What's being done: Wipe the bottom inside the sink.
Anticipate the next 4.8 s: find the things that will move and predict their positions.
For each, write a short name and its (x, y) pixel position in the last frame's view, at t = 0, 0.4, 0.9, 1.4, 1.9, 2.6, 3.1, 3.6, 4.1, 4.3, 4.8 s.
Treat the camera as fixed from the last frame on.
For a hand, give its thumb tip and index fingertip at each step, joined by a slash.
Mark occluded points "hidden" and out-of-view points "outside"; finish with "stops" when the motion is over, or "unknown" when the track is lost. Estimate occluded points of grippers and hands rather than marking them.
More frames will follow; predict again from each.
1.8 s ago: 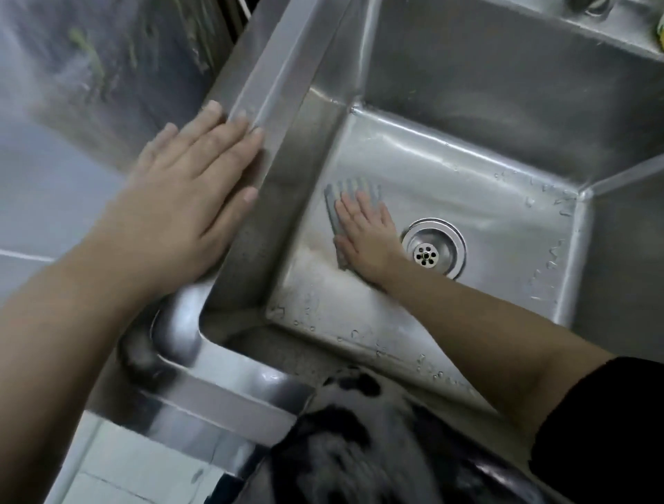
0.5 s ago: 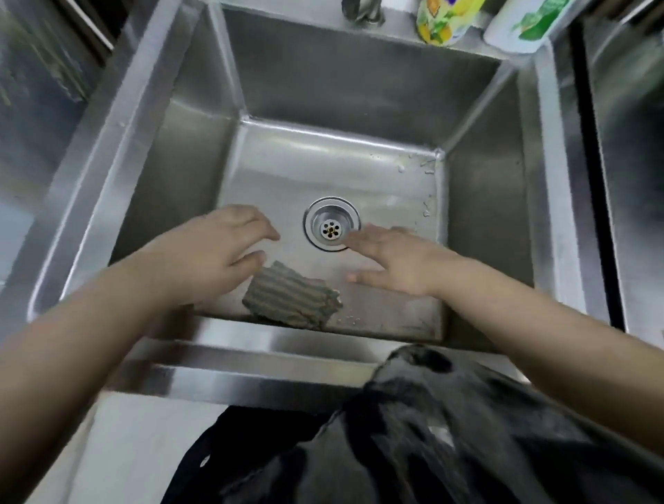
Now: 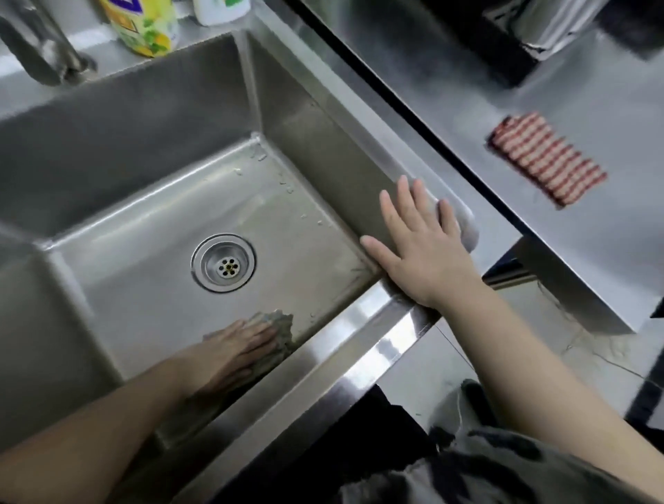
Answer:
blue-grey striped rag: (257, 341) (302, 302) (266, 219) (292, 211) (248, 167) (141, 229) (228, 189) (112, 227) (274, 176) (331, 254) (155, 208)
left hand: (255, 353)/(279, 329) (303, 324)/(315, 306) (280, 235)/(274, 213) (306, 225)/(301, 207) (270, 176)/(256, 160) (166, 226)/(139, 217) (249, 200)/(237, 186) (143, 224)/(114, 222) (299, 190)/(287, 168) (335, 275)/(345, 254) (173, 215)/(154, 204)
right hand: (368, 236)/(384, 188) (373, 231)/(378, 194) (375, 224)/(373, 190) (357, 168)/(351, 130) (321, 121)/(309, 92) (319, 122)/(306, 91) (319, 122)/(306, 89) (317, 123)/(309, 90) (318, 119)/(304, 83) stops

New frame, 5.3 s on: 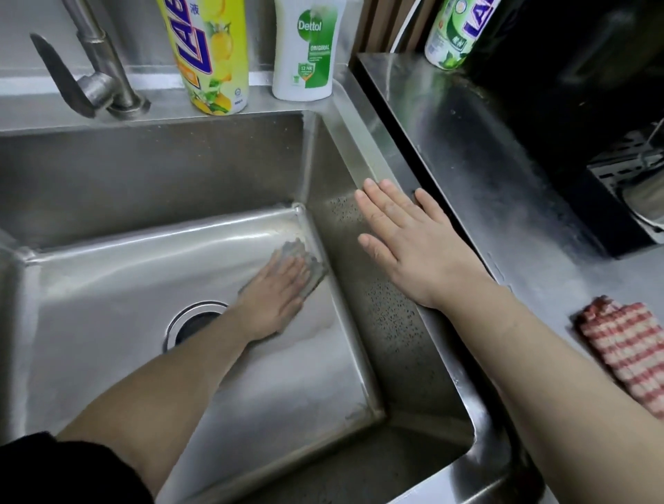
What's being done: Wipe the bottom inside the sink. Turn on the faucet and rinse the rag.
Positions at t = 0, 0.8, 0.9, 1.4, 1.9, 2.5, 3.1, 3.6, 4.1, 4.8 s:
blue-grey striped rag: (290, 270) (294, 302) (308, 364) (301, 381) (208, 313) outside outside (48, 320) (168, 328) (168, 316)
metal faucet lever handle: (63, 79) (63, 79) (63, 79) (63, 79) (63, 79) (63, 79) (54, 85) (47, 91) (53, 92) (53, 92)
left hand: (299, 294)/(300, 269) (301, 333)/(304, 303) (306, 396)/(323, 365) (304, 381)/(291, 357) (211, 265)/(214, 244) outside outside (15, 260)/(57, 264) (138, 286)/(170, 291) (148, 307)/(145, 319)
right hand: (367, 232)/(359, 187) (367, 231)/(360, 186) (371, 232)/(359, 185) (373, 231)/(361, 185) (262, 228)/(274, 252) (17, 26)/(25, 26) (43, 82)/(51, 86) (38, 52)/(19, 19) (189, 283)/(173, 313) (168, 298)/(181, 295)

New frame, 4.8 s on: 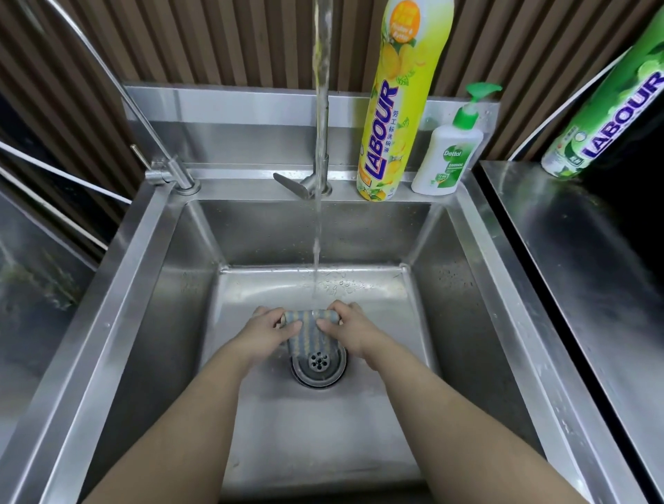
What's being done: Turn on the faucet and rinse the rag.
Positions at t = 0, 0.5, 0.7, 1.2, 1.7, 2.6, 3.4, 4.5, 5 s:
blue-grey striped rag: (311, 333) (308, 330) (310, 339) (313, 343) (314, 334) (317, 348) (306, 358) (312, 354) (313, 360)
left hand: (301, 322)/(296, 331) (302, 330)/(300, 319) (294, 339)/(301, 327) (307, 330)/(307, 326) (304, 352)/(304, 310) (288, 354)/(316, 311) (303, 387)/(306, 377) (297, 358)/(305, 338) (308, 376)/(315, 356)
right hand: (315, 320)/(321, 320) (318, 330)/(320, 315) (324, 332)/(324, 324) (317, 336)/(317, 322) (316, 315)/(313, 323) (307, 343)/(304, 343) (308, 371)/(308, 359) (311, 358)/(312, 358) (316, 362)/(314, 340)

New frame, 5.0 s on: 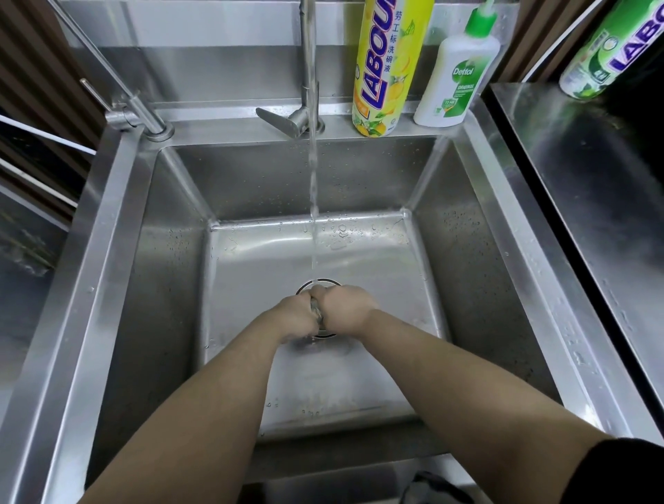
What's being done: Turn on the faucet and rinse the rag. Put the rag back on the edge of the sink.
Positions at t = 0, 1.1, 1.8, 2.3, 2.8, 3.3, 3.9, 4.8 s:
blue-grey striped rag: (316, 311) (260, 266) (248, 227) (342, 243) (497, 254) (652, 242) outside (631, 226)
left hand: (312, 327)/(318, 307) (271, 292)/(250, 255) (233, 193)/(227, 239) (300, 198)/(327, 223) (494, 184)/(486, 214) (643, 184)/(662, 198) outside (633, 173)/(621, 170)
right hand: (320, 313)/(316, 292) (233, 82)/(251, 117) (298, 72)/(293, 82) (368, 229)/(356, 230) (556, 230)/(520, 220) outside outside outside/(659, 162)

